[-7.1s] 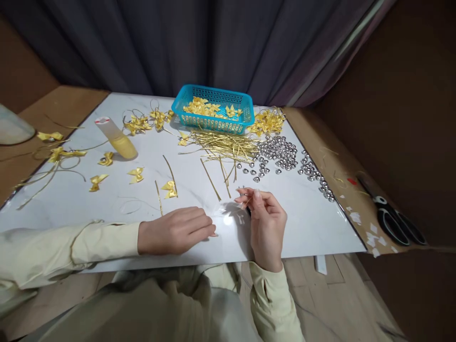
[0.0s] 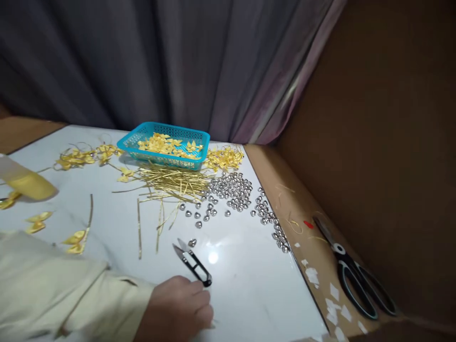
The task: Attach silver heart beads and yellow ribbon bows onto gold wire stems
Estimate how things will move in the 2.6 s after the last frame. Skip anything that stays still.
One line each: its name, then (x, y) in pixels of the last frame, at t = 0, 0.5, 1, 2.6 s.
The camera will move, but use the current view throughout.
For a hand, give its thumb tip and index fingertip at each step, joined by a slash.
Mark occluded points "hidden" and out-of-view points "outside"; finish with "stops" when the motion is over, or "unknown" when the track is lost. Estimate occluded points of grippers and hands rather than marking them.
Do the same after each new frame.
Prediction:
left hand: (212, 316)/(198, 318) (175, 246)/(169, 252) outside outside

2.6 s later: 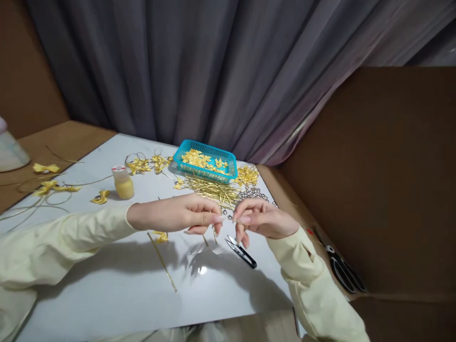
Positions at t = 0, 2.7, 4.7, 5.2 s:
yellow thread spool: (123, 182) (123, 182) (112, 162) (115, 166)
thin yellow sewing thread: (227, 219) (177, 226) (177, 183) (204, 192)
left hand: (229, 223)/(216, 236) (143, 208)/(148, 205) (121, 163)/(117, 160) (125, 167)/(118, 165)
right hand: (243, 219)/(236, 218) (179, 228)/(186, 233) (179, 181)/(186, 191) unknown

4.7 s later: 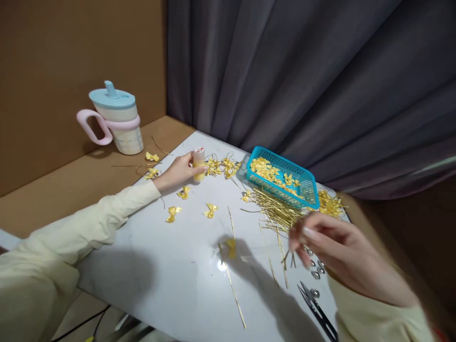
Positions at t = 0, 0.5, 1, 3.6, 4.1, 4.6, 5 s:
thin yellow sewing thread: (292, 228) (346, 264) (439, 325) (425, 335) outside (339, 293) (309, 279)
left hand: (207, 168)/(201, 163) (206, 171)/(199, 166) (271, 230)/(267, 186) unknown

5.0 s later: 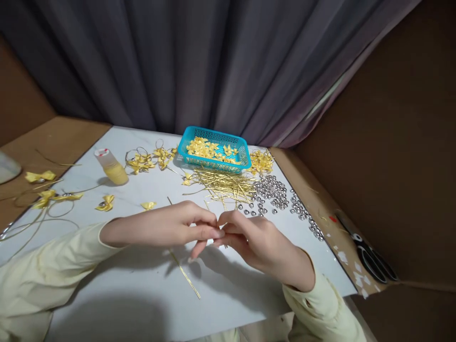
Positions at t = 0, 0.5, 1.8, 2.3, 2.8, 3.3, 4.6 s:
thin yellow sewing thread: (220, 231) (221, 225) (214, 222) (213, 225) (213, 224) stops
left hand: (224, 232)/(213, 250) (218, 219)/(197, 236) (213, 223)/(214, 239) (214, 226)/(208, 242) (215, 225)/(203, 242) (214, 226)/(199, 243) (204, 207)/(202, 221)
right hand: (218, 239)/(218, 236) (232, 226)/(232, 233) (231, 228)/(212, 229) (231, 228)/(214, 236) (223, 230)/(213, 233) (222, 229)/(216, 238) (232, 216)/(229, 225)

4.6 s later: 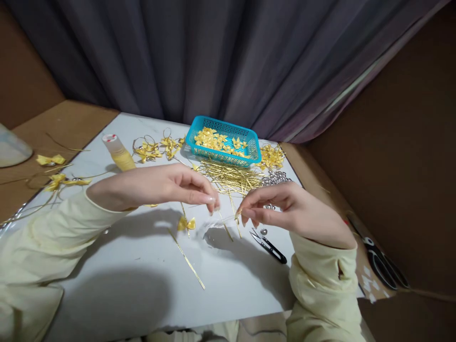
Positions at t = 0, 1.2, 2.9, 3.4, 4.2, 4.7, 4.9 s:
thin yellow sewing thread: (225, 217) (226, 211) (204, 214) (209, 233) (195, 217) (177, 197) (175, 189)
left hand: (214, 200)/(211, 215) (221, 213)/(223, 232) (207, 207)/(200, 221) (208, 237)/(217, 231) (176, 202)/(177, 196) (176, 196)/(171, 200) (173, 187)/(169, 192)
right hand: (244, 212)/(240, 220) (238, 207)/(234, 214) (346, 196)/(347, 204) (209, 230)/(217, 253) (218, 231)/(222, 244) (181, 211)/(179, 202) (171, 208)/(173, 202)

